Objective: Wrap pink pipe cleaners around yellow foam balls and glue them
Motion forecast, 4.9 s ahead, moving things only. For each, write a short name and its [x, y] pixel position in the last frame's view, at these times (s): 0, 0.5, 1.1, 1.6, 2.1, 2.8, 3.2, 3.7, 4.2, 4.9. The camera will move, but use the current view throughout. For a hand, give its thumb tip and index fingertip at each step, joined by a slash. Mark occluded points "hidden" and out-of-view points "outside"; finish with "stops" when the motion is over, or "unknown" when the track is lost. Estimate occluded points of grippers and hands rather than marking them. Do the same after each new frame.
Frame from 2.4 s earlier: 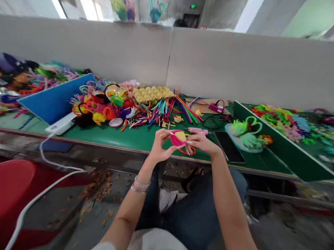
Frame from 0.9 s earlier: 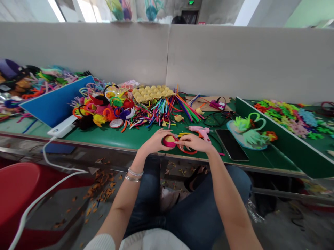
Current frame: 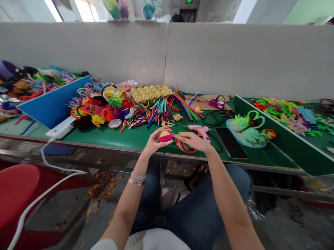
yellow foam ball wrapped with pink pipe cleaner: [165, 137] [170, 138] [169, 139] [171, 142] [166, 137] stops
pink hot glue gun: [200, 130] [200, 130] [200, 130] [200, 130] [200, 130] [200, 129] [200, 130] [190, 120] [184, 122] [182, 122]
left hand: [171, 144]/[168, 132] [174, 145]/[172, 128] [176, 143]/[172, 128] [176, 145]/[176, 132] [171, 139]/[168, 129] [169, 138]/[166, 128] [168, 136]/[165, 126] stops
right hand: [177, 138]/[179, 145] [177, 138]/[180, 144] [175, 139]/[180, 146] [174, 140]/[181, 147] [188, 135]/[191, 143] [198, 131]/[208, 131] [197, 134]/[205, 131] [189, 127]/[197, 121] [184, 129]/[189, 122] [183, 131]/[186, 123]

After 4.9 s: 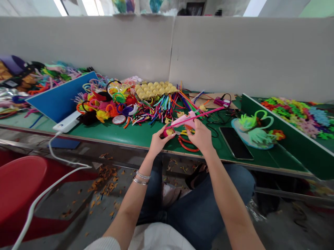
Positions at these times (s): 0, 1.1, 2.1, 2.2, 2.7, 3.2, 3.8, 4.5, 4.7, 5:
left hand: [174, 135]/[168, 123] [174, 135]/[168, 123] [174, 136]/[169, 123] [174, 136]/[168, 123] [173, 135]/[168, 123] [173, 134]/[167, 122] [172, 133]/[166, 121] [169, 130]/[164, 120] stops
right hand: [187, 129]/[191, 121] [192, 127]/[194, 122] [190, 128]/[193, 120] [191, 128]/[193, 120] [193, 127]/[195, 121] stops

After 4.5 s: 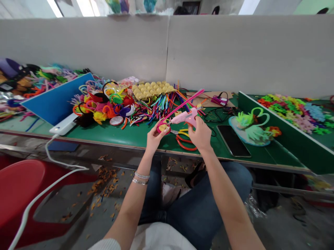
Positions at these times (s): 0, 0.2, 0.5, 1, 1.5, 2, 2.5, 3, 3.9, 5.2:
yellow foam ball wrapped with pink pipe cleaner: [163, 128] [162, 128] [162, 127] [162, 127] [161, 126] [160, 126] [158, 125] [163, 127] [166, 128] [169, 131]
pink hot glue gun: [187, 117] [187, 117] [187, 117] [187, 117] [187, 117] [186, 118] [189, 117] [199, 123] stops
left hand: [166, 130]/[161, 120] [166, 130]/[161, 119] [166, 129]/[161, 119] [165, 128]/[159, 118] [164, 127]/[160, 118] [162, 126]/[158, 117] [159, 125]/[156, 117] [165, 128]/[161, 119] [172, 131]/[168, 119] [174, 133]/[171, 123]
right hand: [190, 125]/[192, 119] [190, 126]/[192, 120] [191, 125]/[193, 119] [191, 125]/[193, 119] [191, 125]/[193, 120] [191, 126]/[192, 120] [191, 125]/[195, 118] [198, 127]/[204, 126] [214, 121]/[232, 109] [174, 130]/[179, 132]

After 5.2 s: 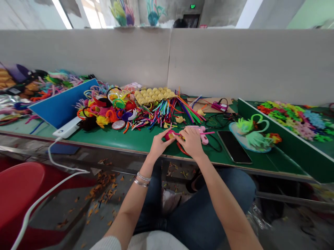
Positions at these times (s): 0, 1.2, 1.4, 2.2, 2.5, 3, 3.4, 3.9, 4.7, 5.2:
left hand: [175, 138]/[173, 128] [176, 141]/[175, 131] [176, 142]/[174, 131] [177, 144]/[176, 132] [177, 144]/[176, 133] [176, 145]/[174, 131] [177, 146]/[169, 134] [177, 147]/[169, 136] [177, 146]/[169, 136] [174, 143]/[164, 133]
right hand: [175, 135]/[180, 137] [176, 138]/[180, 138] [177, 138]/[180, 139] [179, 137]/[182, 140] [179, 138]/[182, 141] stops

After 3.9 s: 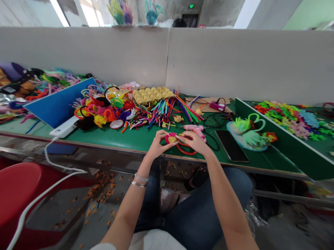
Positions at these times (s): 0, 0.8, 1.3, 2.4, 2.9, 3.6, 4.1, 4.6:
yellow foam ball wrapped with pink pipe cleaner: [171, 139] [171, 139] [168, 136] [164, 133] [163, 133] [164, 133] [166, 133] [170, 132]
left hand: [175, 145]/[167, 135] [175, 145]/[167, 135] [172, 142]/[162, 132] [167, 137]/[156, 130] [165, 135]/[155, 128] [166, 136]/[156, 129] [172, 140]/[162, 121] [174, 139]/[172, 125]
right hand: [178, 137]/[183, 142] [178, 138]/[183, 142] [179, 134]/[182, 140] [172, 134]/[178, 142] [172, 134]/[176, 143] [173, 136]/[177, 145] [176, 136]/[179, 142] [177, 135]/[176, 139]

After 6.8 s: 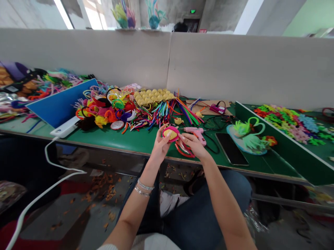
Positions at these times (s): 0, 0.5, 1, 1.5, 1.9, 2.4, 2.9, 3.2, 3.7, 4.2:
left hand: [170, 136]/[168, 125] [169, 135]/[173, 130] [167, 134]/[166, 127] [168, 133]/[171, 129] [168, 136]/[169, 133] [170, 135]/[172, 130] [172, 149]/[172, 132] [174, 146]/[173, 132] stops
right hand: [180, 136]/[182, 144] [177, 139]/[181, 146] [177, 137]/[178, 142] [178, 138]/[180, 144] stops

